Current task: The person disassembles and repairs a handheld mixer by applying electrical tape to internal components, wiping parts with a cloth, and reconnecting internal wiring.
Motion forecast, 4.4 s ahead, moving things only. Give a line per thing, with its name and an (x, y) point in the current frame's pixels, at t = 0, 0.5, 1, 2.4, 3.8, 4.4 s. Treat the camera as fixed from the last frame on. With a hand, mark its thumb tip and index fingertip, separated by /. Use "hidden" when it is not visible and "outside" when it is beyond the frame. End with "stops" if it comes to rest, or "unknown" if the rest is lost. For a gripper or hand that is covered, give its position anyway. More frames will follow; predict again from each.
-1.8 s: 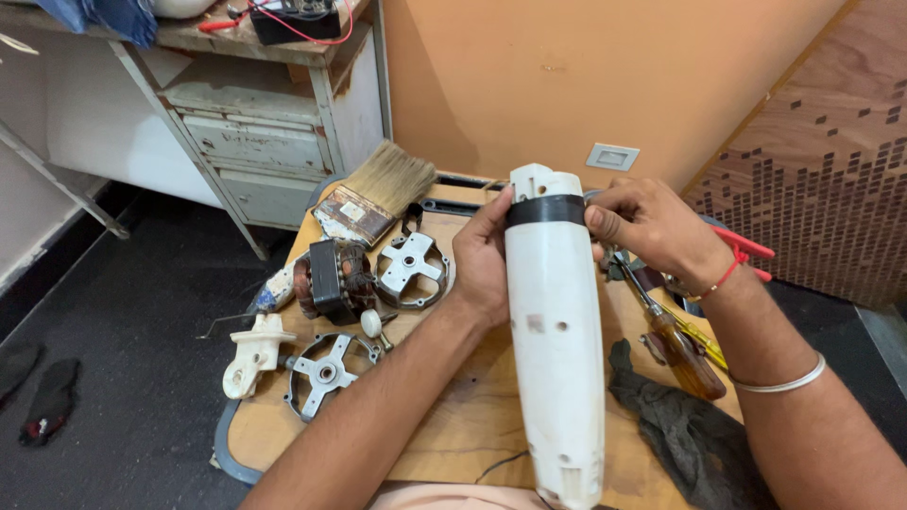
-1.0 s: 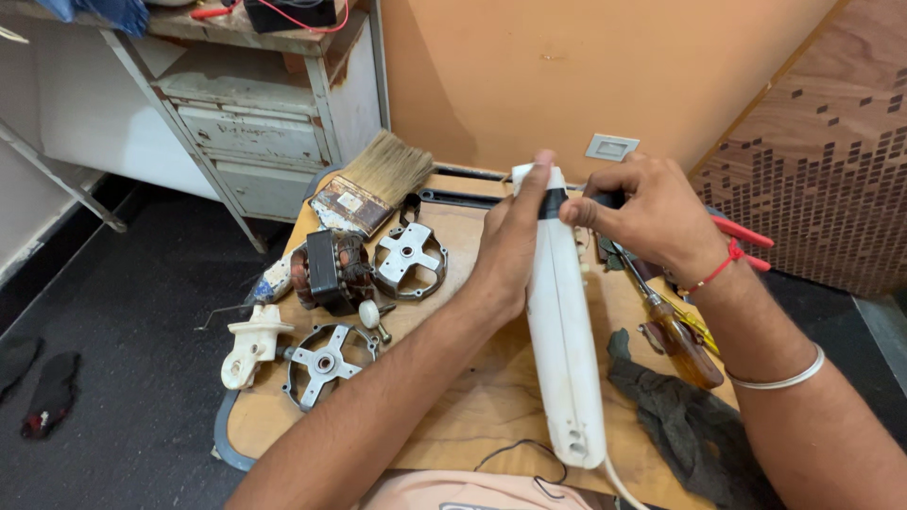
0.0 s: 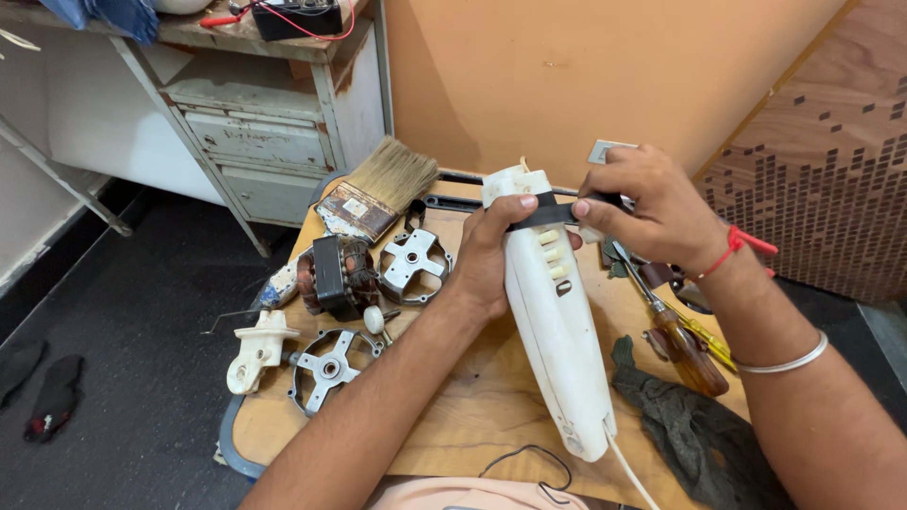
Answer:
long white plastic housing with buttons and cord: (554, 312) (553, 315) (564, 318) (580, 299) (572, 295) (567, 303)
roll of black electrical tape: (604, 203) (614, 199) (608, 196) hidden (584, 167) (586, 176)
left hand: (525, 199)/(558, 201) (522, 208)/(562, 202) (529, 216)/(582, 203) (559, 197)/(556, 184) (546, 196)/(542, 178) (538, 191)/(546, 186)
right hand: (582, 210)/(593, 211) (582, 203)/(605, 204) (576, 200)/(593, 203) (595, 123)/(616, 160) (577, 172)/(574, 180) (577, 181)/(577, 191)

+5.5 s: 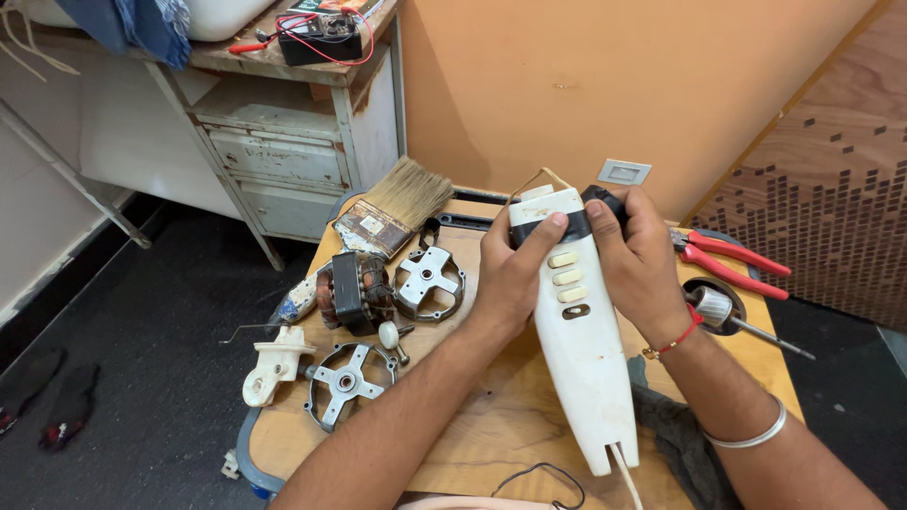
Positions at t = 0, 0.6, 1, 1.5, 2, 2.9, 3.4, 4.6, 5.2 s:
long white plastic housing with buttons and cord: (580, 327) (579, 334) (579, 334) (584, 341) (584, 347) (593, 344) (597, 305) (585, 244) (539, 182)
roll of black electrical tape: (604, 204) (603, 222) (609, 256) (619, 307) stops
left hand: (557, 218)/(554, 204) (521, 206)/(557, 215) (547, 229)/(540, 216) (572, 233)/(552, 214) (509, 214)/(546, 216) (506, 221)/(547, 223) (506, 203)/(540, 211) (556, 245)/(602, 203) (519, 198)/(563, 154)
right hand: (594, 207)/(595, 214) (614, 219)/(605, 231) (606, 315)/(599, 296) (618, 240)/(612, 229) (559, 244)/(544, 228) (601, 231)/(582, 218) (585, 369)/(617, 258) (596, 290)/(598, 220) (705, 322)/(682, 292)

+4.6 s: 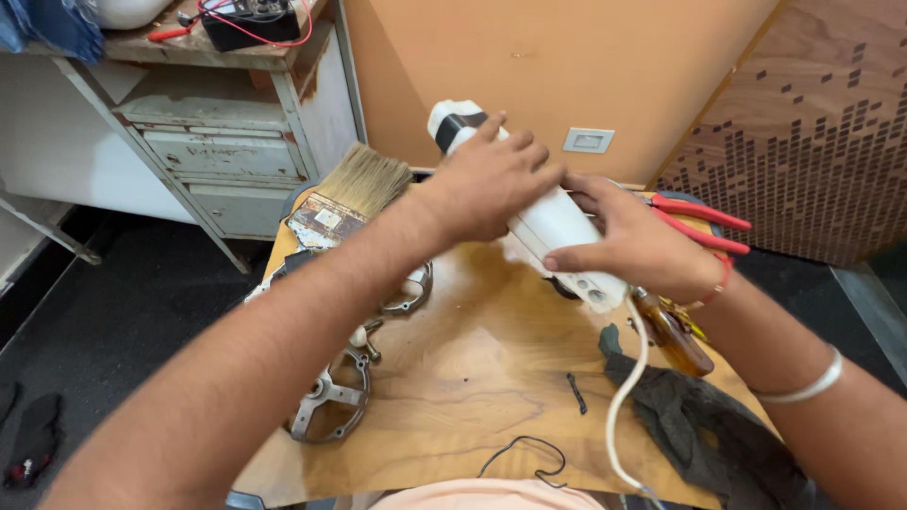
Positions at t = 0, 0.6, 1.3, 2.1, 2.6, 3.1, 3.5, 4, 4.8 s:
long white plastic housing with buttons and cord: (536, 213) (484, 151) (490, 217) (470, 214) (470, 217) stops
dark grey cloth: (700, 432) (700, 432) (700, 432) (700, 432) (724, 432) (624, 380) (535, 333) (535, 311) (757, 392)
left hand: (508, 216)/(550, 167) (467, 170)/(506, 119) (456, 229)/(520, 194) (502, 318)/(529, 271) (488, 296)/(533, 257) (489, 297)/(527, 266) (484, 310)/(532, 262) (494, 309)/(534, 267) (491, 308)/(535, 267)
right hand: (547, 260)/(546, 185) (659, 280)/(636, 252) (718, 244)/(734, 234) (724, 311)/(741, 302) (751, 426)/(732, 389) unknown

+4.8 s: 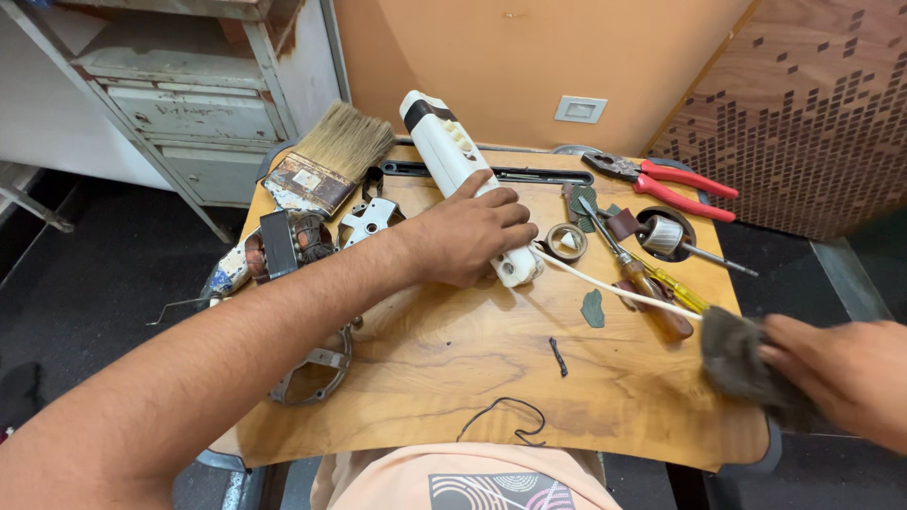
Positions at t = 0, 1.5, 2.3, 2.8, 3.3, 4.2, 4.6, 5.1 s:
long white plastic housing with buttons and cord: (465, 181) (423, 184) stops
dark grey cloth: (744, 361) (537, 195) (509, 175) (516, 253) (693, 103) (584, 352) (638, 366) (591, 365)
left hand: (484, 277)/(530, 237) (512, 131)/(599, 144) (322, 86)/(464, 35) (451, 119)/(548, 98) (347, 163)/(452, 116) (307, 306)/(288, 199) (308, 294)/(296, 199) (311, 299)/(295, 195)
right hand: (751, 362)/(764, 353) (558, 156)/(562, 146) (551, 216)/(544, 197) (469, 163)/(501, 189) (652, 109)/(673, 116) (610, 369)/(600, 338) (558, 427)/(544, 409) (613, 370)/(601, 356)

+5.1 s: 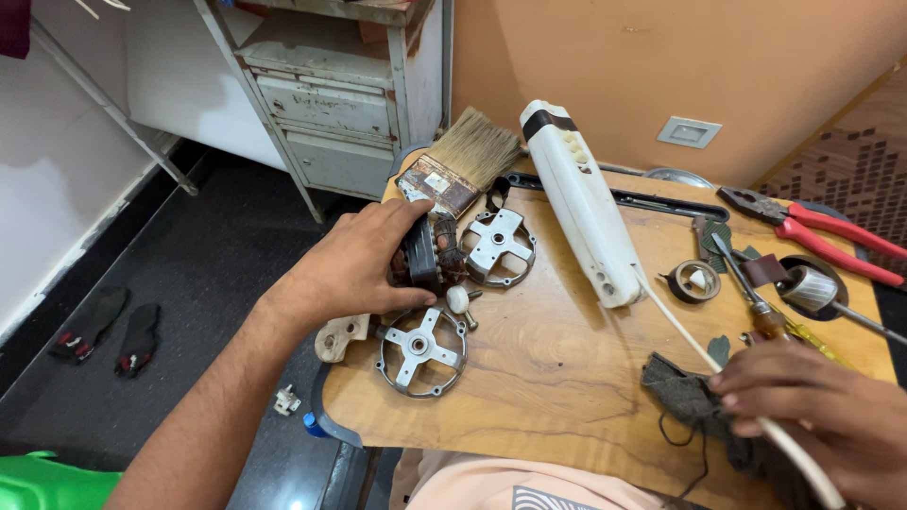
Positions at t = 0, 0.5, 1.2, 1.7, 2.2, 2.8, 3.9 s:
round metal motor end bracket: (496, 248) (515, 259) (571, 181) (572, 205) (535, 238) (538, 257) (522, 248)
left hand: (431, 303)/(427, 199) (481, 291)/(539, 237) (567, 225)/(585, 138) (525, 164)/(605, 184) (532, 286)/(521, 202) (520, 304)/(534, 231) (409, 415)/(455, 312)
right hand: (747, 426)/(735, 408) (846, 341)/(791, 336) (852, 308)/(778, 312) (880, 281)/(788, 340) (779, 288)/(746, 347) (809, 283)/(762, 324) (835, 262)/(815, 282)

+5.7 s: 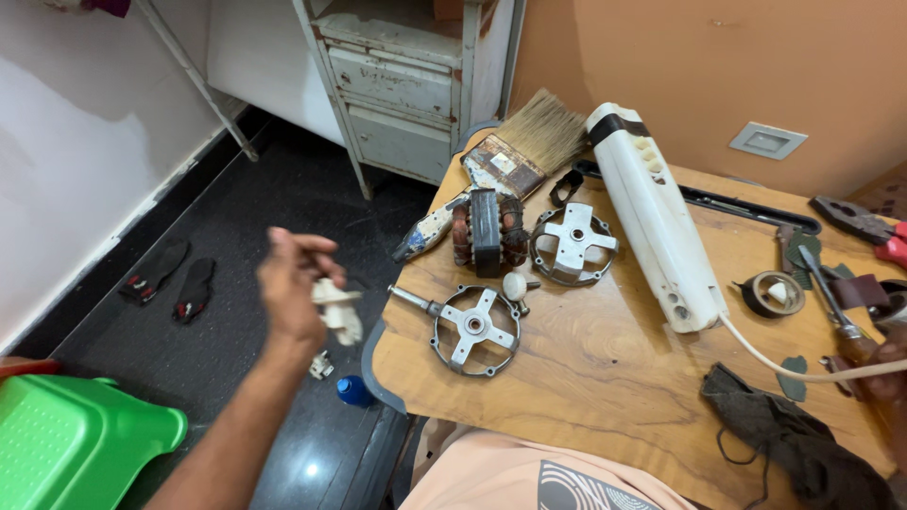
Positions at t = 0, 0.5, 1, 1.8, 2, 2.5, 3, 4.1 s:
dark grey cloth: (787, 442) (787, 442) (787, 442) (787, 442) (787, 442) (824, 454) outside (872, 247)
small white plastic mount with metal link: (337, 309) (475, 257) (716, 303) (863, 299) (843, 304) (761, 229) (761, 232) (802, 219)
left hand: (268, 233)/(327, 251) (342, 87)/(432, 150) (641, 130)/(699, 209) (847, 345)/(816, 209) (838, 331)/(811, 255) (757, 248)/(712, 201) (759, 249)/(707, 210) (783, 223)/(791, 208)
right hand: outside/(871, 311) outside/(893, 385) outside/(837, 433) (897, 336)/(844, 308) (868, 347)/(814, 318) (777, 448)/(798, 411) outside outside/(832, 189)

